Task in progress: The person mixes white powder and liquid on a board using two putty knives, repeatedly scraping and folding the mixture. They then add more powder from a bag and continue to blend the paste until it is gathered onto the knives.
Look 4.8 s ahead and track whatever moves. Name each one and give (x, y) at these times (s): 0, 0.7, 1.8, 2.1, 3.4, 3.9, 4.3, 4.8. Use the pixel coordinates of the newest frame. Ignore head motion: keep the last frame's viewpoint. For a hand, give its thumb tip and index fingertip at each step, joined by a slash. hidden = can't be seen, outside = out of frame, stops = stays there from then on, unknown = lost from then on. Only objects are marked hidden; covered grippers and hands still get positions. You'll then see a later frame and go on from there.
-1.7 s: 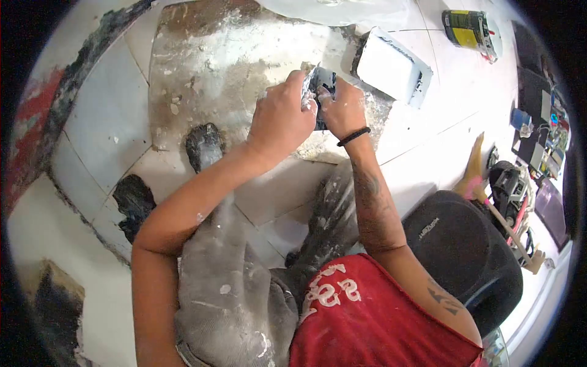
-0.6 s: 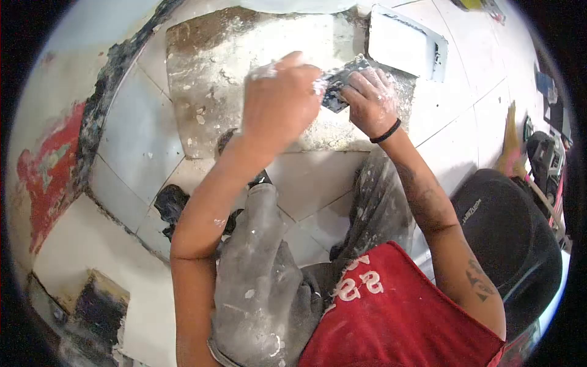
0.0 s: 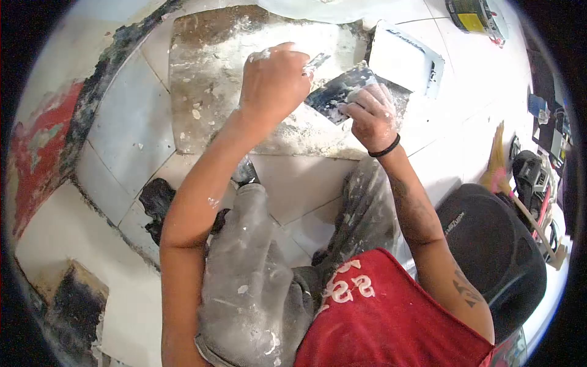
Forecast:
wide dark blue putty knife: (316, 63) (297, 69) (303, 96) (301, 100) (304, 74) (246, 143) (254, 142) (254, 142)
putty knife with blue grip: (340, 92) (346, 92) (376, 105) (357, 123) (339, 114) (326, 126) (323, 99) (325, 89)
left hand: (306, 73)/(303, 68) (291, 57)/(280, 58) (277, 105)/(281, 98) (291, 114)/(294, 116) (285, 73)/(286, 60) (225, 138)/(226, 138) (233, 135)/(227, 130) (233, 134)/(226, 130)
right hand: (353, 111)/(347, 110) (370, 108)/(360, 99) (393, 118)/(388, 104) (381, 134)/(364, 122) (359, 127)/(349, 120) (336, 140)/(326, 132) (330, 99)/(324, 84) (334, 88)/(330, 78)

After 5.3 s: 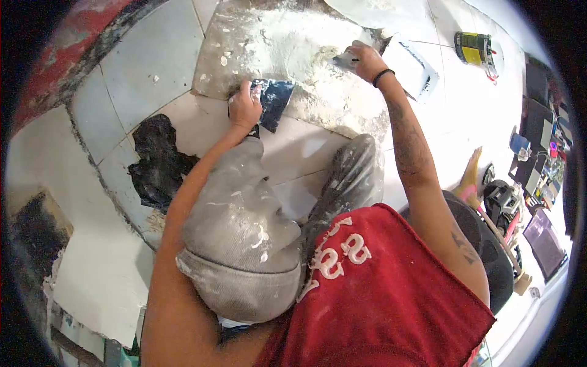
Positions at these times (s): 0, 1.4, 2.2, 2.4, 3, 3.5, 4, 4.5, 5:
putty knife with blue grip: (345, 61) (342, 66) (344, 61) (338, 66) (339, 59) (331, 61) (350, 59) (324, 106) (329, 90)
right hand: (355, 61)/(348, 51) (352, 75)/(344, 69) (350, 67)/(343, 61) (349, 68)/(339, 63) (346, 61)/(340, 56) (344, 63)/(337, 59) (363, 67)/(355, 58) (334, 109)/(329, 104) (334, 91)/(330, 85)

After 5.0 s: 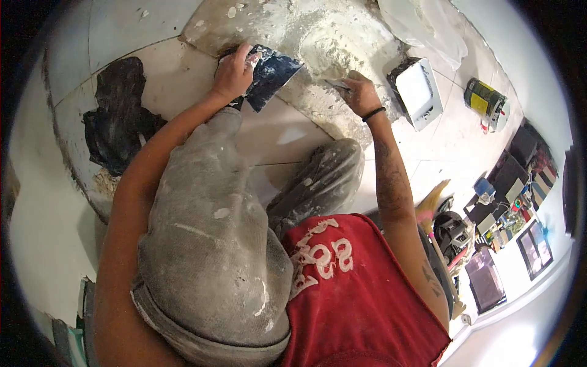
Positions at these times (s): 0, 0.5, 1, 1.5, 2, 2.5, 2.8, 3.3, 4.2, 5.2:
putty knife with blue grip: (338, 85) (352, 70) (368, 58) (344, 65) (347, 68) (349, 65) (344, 62) (347, 62) (350, 60) (353, 54)
right hand: (342, 89)/(341, 81) (356, 74)/(356, 66) (369, 62)/(371, 55) (347, 84)/(345, 75) (357, 82)/(353, 72) (354, 79)/(348, 70) (352, 74)/(349, 70) (348, 65)/(353, 65) (354, 61)/(357, 60) (361, 53)/(360, 48)

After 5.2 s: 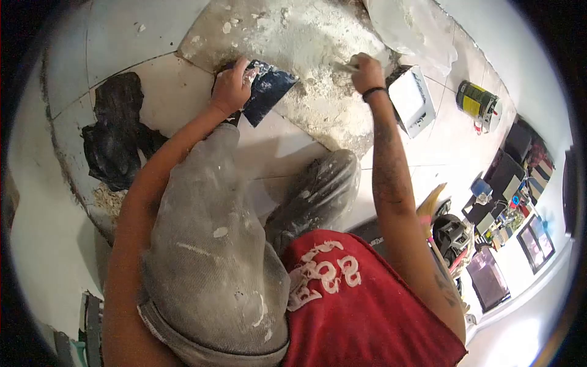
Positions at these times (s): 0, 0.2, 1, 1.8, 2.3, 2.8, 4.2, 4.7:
wide dark blue putty knife: (268, 90) (268, 90) (269, 89) (267, 91) (310, 68) (370, 74) (359, 69) (332, 67)
putty knife with blue grip: (346, 66) (341, 70) (348, 69) (346, 61) (365, 69) (373, 88) (371, 82) (356, 77)
left hand: (249, 72)/(247, 59) (250, 73)/(248, 60) (251, 72)/(248, 60) (249, 73)/(247, 61) (306, 57)/(308, 44) (368, 73)/(362, 65) (356, 64)/(354, 55) (336, 54)/(330, 54)
right hand: (354, 65)/(352, 60) (354, 68)/(349, 64) (359, 63)/(355, 59) (352, 64)/(349, 59) (379, 79)/(376, 74) (381, 84)/(385, 91) (378, 82)/(386, 76) (359, 100)/(360, 90)

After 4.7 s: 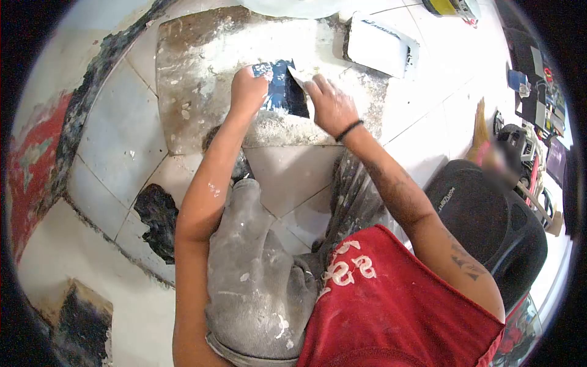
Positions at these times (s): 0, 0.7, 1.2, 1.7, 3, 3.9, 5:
wide dark blue putty knife: (277, 85) (318, 62) (301, 71) (286, 79) (253, 75) (237, 120) (232, 125)
putty knife with blue grip: (298, 81) (336, 70) (326, 78) (358, 88) (332, 90) (316, 115) (313, 99)
left hand: (270, 73)/(267, 75) (309, 83)/(303, 79) (306, 78)/(304, 75) (303, 102)/(302, 101) (240, 79)/(233, 83) (218, 124)/(216, 122) (218, 126)/(213, 124)
right hand: (317, 98)/(310, 88) (321, 92)/(317, 91) (325, 100)/(323, 100) (364, 101)/(359, 88) (340, 98)/(339, 91) (312, 132)/(309, 126) (313, 109)/(307, 105)

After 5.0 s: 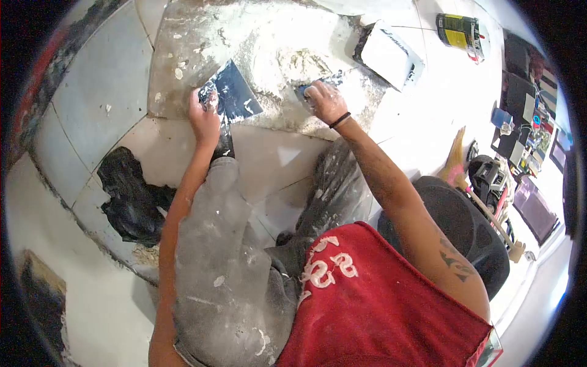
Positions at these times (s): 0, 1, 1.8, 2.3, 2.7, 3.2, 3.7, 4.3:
putty knife with blue grip: (317, 88) (336, 65) (328, 64) (328, 61) (323, 64) (321, 62) (313, 68) (308, 67)
right hand: (314, 98)/(310, 93) (344, 75)/(343, 66) (339, 85)/(332, 73) (337, 80)/(333, 69) (340, 77)/(332, 66) (338, 75)/(332, 66) (328, 76)/(318, 67) (322, 71)/(314, 63)

